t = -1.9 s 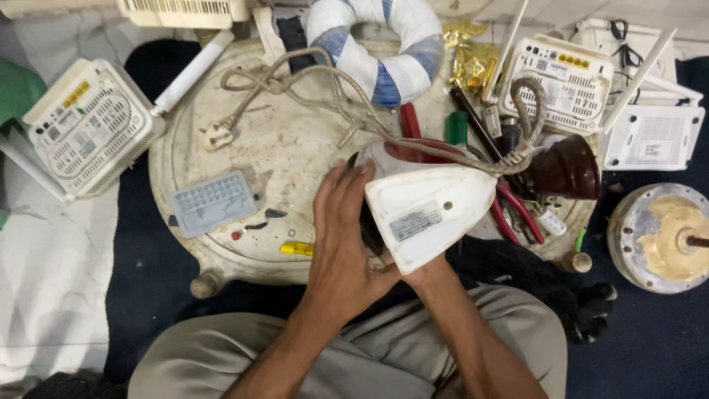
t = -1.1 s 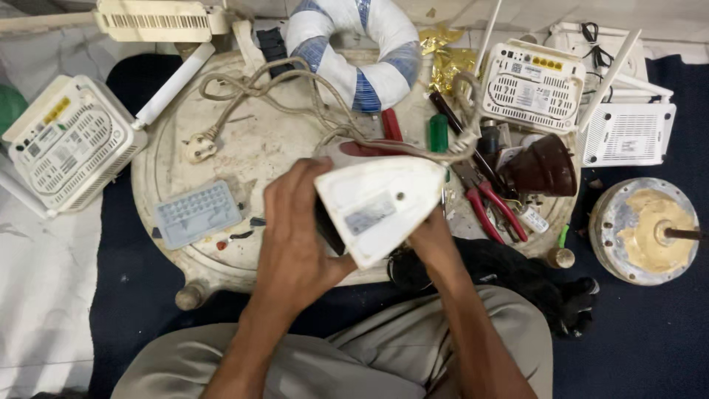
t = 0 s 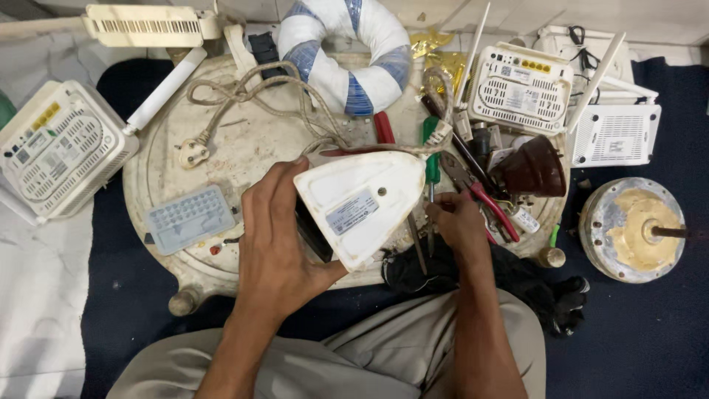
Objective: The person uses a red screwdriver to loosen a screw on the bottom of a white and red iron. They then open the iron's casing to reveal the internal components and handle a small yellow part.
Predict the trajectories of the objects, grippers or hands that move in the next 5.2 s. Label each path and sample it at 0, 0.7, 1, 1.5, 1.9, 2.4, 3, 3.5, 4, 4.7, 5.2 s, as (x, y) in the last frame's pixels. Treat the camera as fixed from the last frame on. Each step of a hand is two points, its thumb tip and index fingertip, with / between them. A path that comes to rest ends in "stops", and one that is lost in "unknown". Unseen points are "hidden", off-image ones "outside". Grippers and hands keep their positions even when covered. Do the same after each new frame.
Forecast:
white and red clothes iron: (357, 203) (355, 201) (352, 199) (350, 200) (354, 200) (357, 208) (359, 210) (353, 209) (324, 200) (312, 196) (336, 207)
long red-handled screwdriver: (387, 137) (387, 137) (385, 133) (418, 163) (521, 118) (593, 147) (660, 199) outside (605, 116) (498, 79) (513, 15)
left hand: (354, 251)/(298, 164) (351, 251)/(296, 161) (350, 247)/(293, 158) (350, 245)/(290, 157) (351, 250)/(291, 156) (354, 255)/(297, 159) (357, 255)/(302, 160) (354, 256)/(303, 158) (328, 253)/(275, 155) (319, 240)/(249, 185) (358, 212)/(326, 150)
right hand: (427, 206)/(435, 203) (412, 208)/(420, 199) (404, 209)/(411, 203) (430, 187)/(421, 193) (481, 174)/(465, 167) (522, 181)/(506, 163) (524, 197)/(521, 170) (466, 205)/(461, 176) (392, 183)/(394, 141) (355, 175)/(350, 138) (365, 158)/(360, 116)

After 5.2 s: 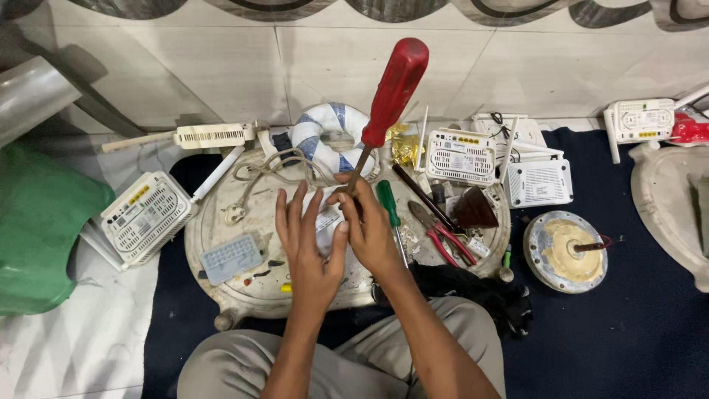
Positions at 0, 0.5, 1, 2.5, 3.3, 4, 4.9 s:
white and red clothes iron: (329, 225) (334, 212) (339, 202) (344, 201) (341, 203) (335, 209) (347, 202)
long red-handled screwdriver: (374, 135) (376, 123) (343, 111) (320, 137) (348, 130) (356, 114) (345, 126)
left hand: (341, 226)/(321, 193) (358, 190)/(331, 160) (343, 165)/(340, 151) (344, 173)/(336, 159) (348, 158)/(342, 134) (362, 126)/(350, 75) (362, 127)/(346, 91)
right hand: (342, 196)/(339, 176) (347, 186)/(342, 168) (331, 191)/(338, 165) (332, 198)/(335, 183) (322, 199)/(337, 178) (337, 189)/(330, 179) (329, 197)/(354, 177)

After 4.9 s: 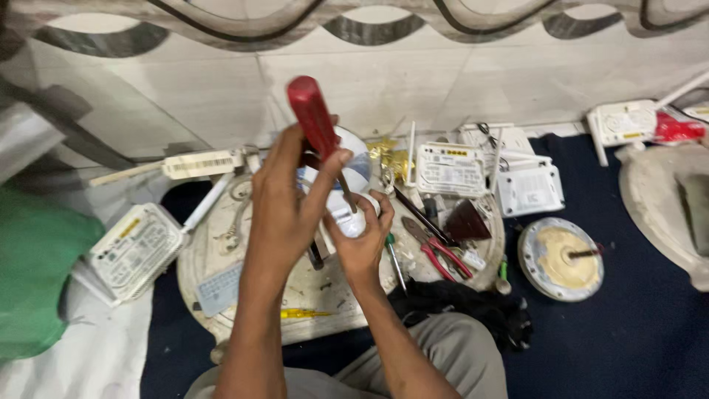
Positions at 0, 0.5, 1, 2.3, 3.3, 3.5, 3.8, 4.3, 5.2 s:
white and red clothes iron: (343, 222) (330, 233) (341, 234) (366, 248) (343, 263) (356, 242) (335, 268) (323, 269) (326, 272)
long red-handled screwdriver: (330, 155) (333, 179) (328, 174) (396, 195) (367, 191) (368, 189) (349, 172) (310, 159) (347, 187)
left hand: (346, 155)/(330, 122) (344, 191)/(344, 146) (344, 181)/(343, 155) (409, 210)/(393, 176) (392, 199)/(385, 159) (394, 196)/(370, 162) (374, 167)/(354, 142) (331, 149)/(321, 131) (369, 194)/(366, 163)
right hand: (325, 218)/(350, 196) (292, 268)/(334, 199) (316, 259)/(361, 197) (358, 255)/(372, 227) (339, 245)/(359, 218) (354, 242)/(374, 213) (331, 259)/(352, 231) (319, 268)/(343, 235) (326, 264)/(332, 257)

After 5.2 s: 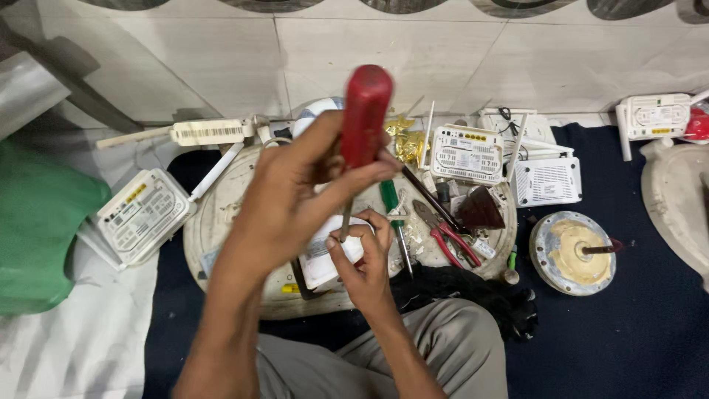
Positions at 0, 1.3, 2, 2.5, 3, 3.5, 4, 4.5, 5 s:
white and red clothes iron: (329, 253) (341, 253) (329, 249) (345, 245) (321, 249) (347, 247) (313, 244) (334, 251) (330, 241)
long red-handled screwdriver: (357, 166) (349, 156) (375, 129) (319, 149) (357, 150) (376, 127) (381, 135) (384, 149) (381, 132)
left hand: (381, 175)/(379, 140) (405, 114)/(376, 145) (444, 105)/(406, 131) (364, 91)/(346, 131) (424, 180)/(399, 178) (437, 100)/(414, 124) (429, 91)/(394, 100) (446, 149)/(418, 168) (445, 106)/(416, 131)
right hand: (329, 245)/(336, 238) (331, 246)/(357, 209) (322, 244)/(338, 226) (339, 237)/(359, 216) (325, 241)/(336, 240) (335, 241)/(363, 204) (326, 248)/(345, 228) (334, 236)/(343, 223) (332, 241)/(346, 210)

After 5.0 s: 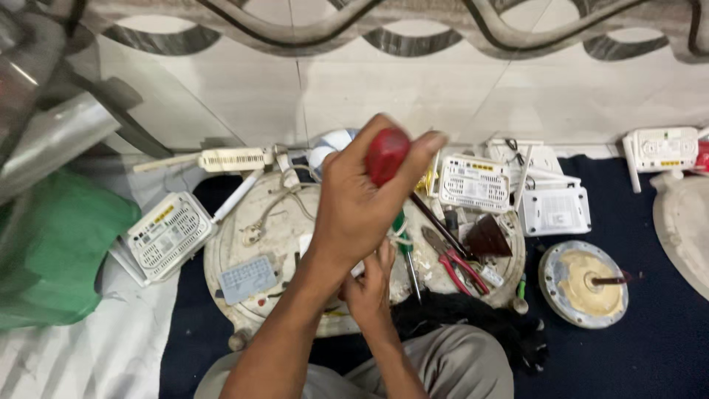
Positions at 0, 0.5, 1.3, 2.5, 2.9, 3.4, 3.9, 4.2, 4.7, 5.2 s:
white and red clothes iron: (338, 264) (325, 261) (334, 276) (362, 253) (347, 275) (317, 264) (342, 267) (344, 268) (377, 276) (370, 274)
long red-handled screwdriver: (382, 168) (363, 171) (363, 198) (330, 185) (344, 191) (368, 226) (314, 199) (344, 208) (422, 224) (422, 224)
left hand: (435, 149)/(413, 168) (406, 135)/(382, 161) (435, 192)/(402, 205) (353, 129)/(344, 159) (392, 157)/(372, 167) (411, 194)/(379, 203) (325, 206)/(326, 167) (371, 213)/(345, 177) (452, 242)/(429, 180) (443, 241)/(428, 181)
right hand: (340, 264)/(353, 234) (341, 265)/(356, 235) (338, 265)/(338, 252) (360, 250)/(378, 231) (329, 270)/(354, 247) (319, 281)/(337, 255) (335, 270)/(345, 250) (345, 259)/(357, 245) (372, 265)/(389, 250) (363, 267)/(376, 247)

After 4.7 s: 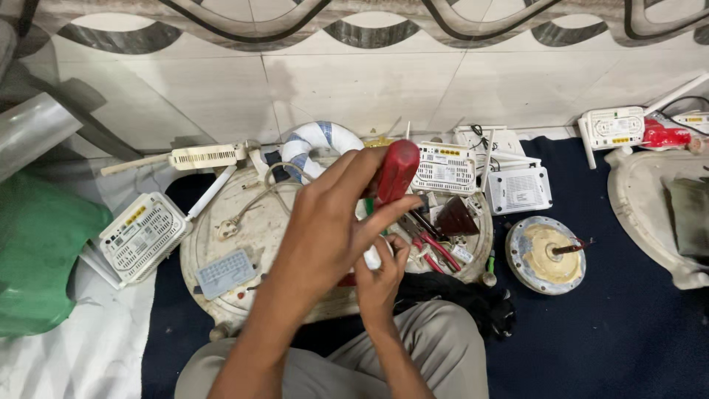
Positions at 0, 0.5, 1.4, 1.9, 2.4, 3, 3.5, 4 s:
white and red clothes iron: (359, 259) (352, 258) (347, 259) (340, 259) (337, 254) (341, 250) (333, 256) (342, 255)
long red-handled screwdriver: (390, 194) (390, 194) (390, 193) (397, 208) (374, 203) (364, 183) (367, 190) (382, 194)
left hand: (416, 208)/(395, 155) (409, 207)/(394, 156) (403, 214)/(397, 167) (423, 218)/(394, 182) (384, 222)/(390, 173) (391, 191)/(354, 161) (373, 209)/(368, 162) (389, 214)/(383, 160)
right hand: (354, 248)/(370, 234) (346, 251)/(358, 232) (338, 251)/(353, 229) (334, 255)/(350, 230) (346, 242)/(355, 230) (346, 240)/(360, 227) (334, 244)/(346, 228) (340, 246)/(358, 225)

